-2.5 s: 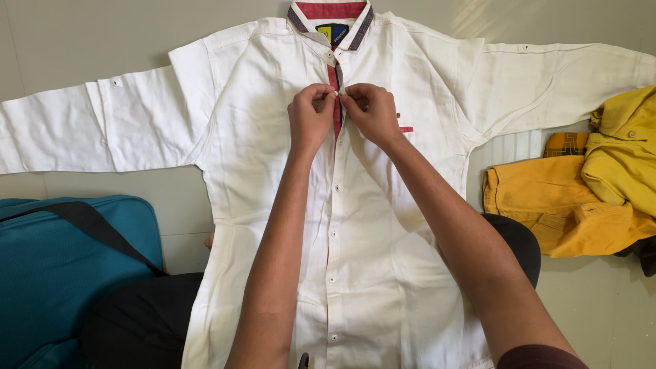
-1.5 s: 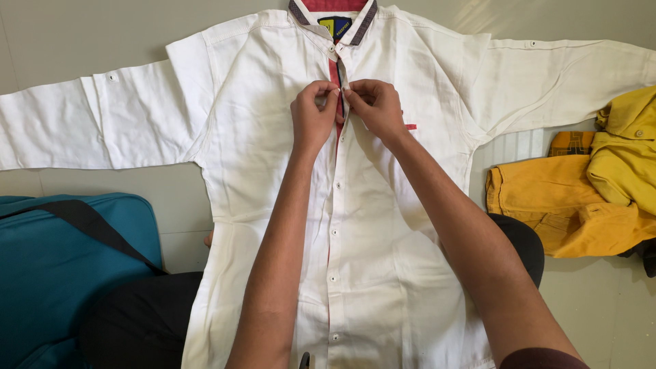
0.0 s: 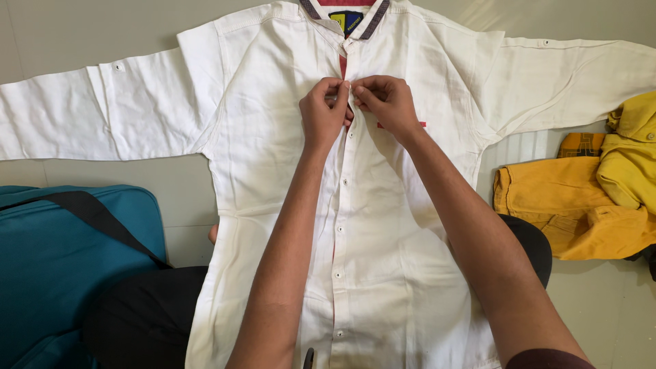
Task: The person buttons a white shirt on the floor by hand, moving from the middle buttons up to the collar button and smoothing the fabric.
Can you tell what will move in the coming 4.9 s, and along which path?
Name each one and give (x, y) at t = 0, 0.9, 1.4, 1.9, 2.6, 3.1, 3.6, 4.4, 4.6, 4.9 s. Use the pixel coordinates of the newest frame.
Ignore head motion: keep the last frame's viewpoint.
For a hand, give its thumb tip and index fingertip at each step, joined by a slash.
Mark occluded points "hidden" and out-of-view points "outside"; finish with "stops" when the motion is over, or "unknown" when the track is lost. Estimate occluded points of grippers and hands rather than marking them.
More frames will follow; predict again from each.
left hand: (347, 83)/(347, 88) (346, 85)/(345, 83) (345, 85)/(343, 80) (345, 86)/(344, 80) (334, 86)/(318, 65) (315, 130)/(287, 97) (371, 125)/(350, 80) (363, 137)/(360, 112) stops
right hand: (357, 88)/(353, 88) (355, 90)/(359, 89) (355, 89)/(359, 89) (357, 90)/(360, 91) (354, 87)/(358, 83) (363, 100)/(368, 85) (364, 86)/(361, 74) (357, 97)/(338, 69) (356, 100)/(339, 75) (358, 98)/(341, 80)

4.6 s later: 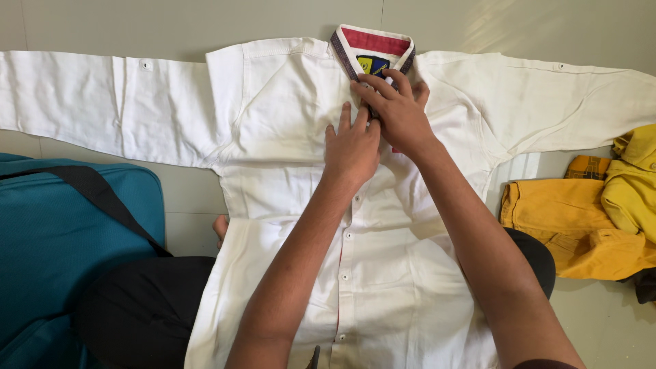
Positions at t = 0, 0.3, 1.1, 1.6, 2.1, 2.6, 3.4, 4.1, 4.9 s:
left hand: (373, 149)/(372, 127) (372, 149)/(372, 124) (343, 95)/(346, 81) (359, 94)/(348, 72) (359, 91)/(342, 67) (360, 88)/(340, 63) (366, 92)/(364, 81) stops
right hand: (370, 112)/(355, 86) (372, 111)/(357, 91) (377, 111)/(360, 105) (389, 100)/(376, 88) (387, 93)/(388, 91) (372, 104)/(375, 98) (374, 94)/(380, 82) (381, 89)/(383, 75) (380, 88)/(383, 70)

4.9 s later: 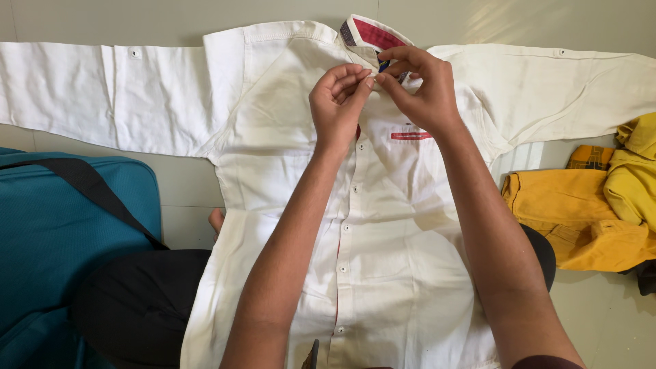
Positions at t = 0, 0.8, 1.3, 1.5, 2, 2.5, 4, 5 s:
white long-sleeved shirt: (353, 204) (352, 205) (354, 205) (354, 204) (353, 204) (353, 200) (377, 86) (377, 96)
left hand: (369, 81)/(360, 67) (369, 83)/(360, 64) (371, 84)/(363, 70) (371, 85)/(364, 74) (366, 90)/(355, 69) (338, 86)/(317, 57) outside (301, 146)/(277, 107)
right hand: (381, 76)/(384, 57) (378, 77)/(386, 58) (388, 65)/(387, 52) (380, 74)/(378, 58) (373, 88)/(371, 59) (441, 73)/(461, 71) (431, 8)/outside (391, 127)/(402, 87)

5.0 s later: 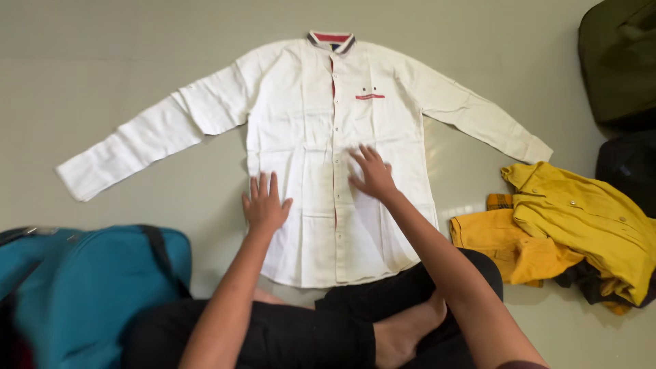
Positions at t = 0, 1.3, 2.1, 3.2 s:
white long-sleeved shirt: (337, 156) (341, 138) (352, 134) (310, 140)
left hand: (291, 197)/(274, 169) (261, 216)/(257, 212) (290, 194)/(284, 189) (304, 207)/(297, 209)
right hand: (352, 178)/(353, 151) (402, 218)/(409, 209) (282, 236)/(296, 197) (291, 14)/(278, 31)

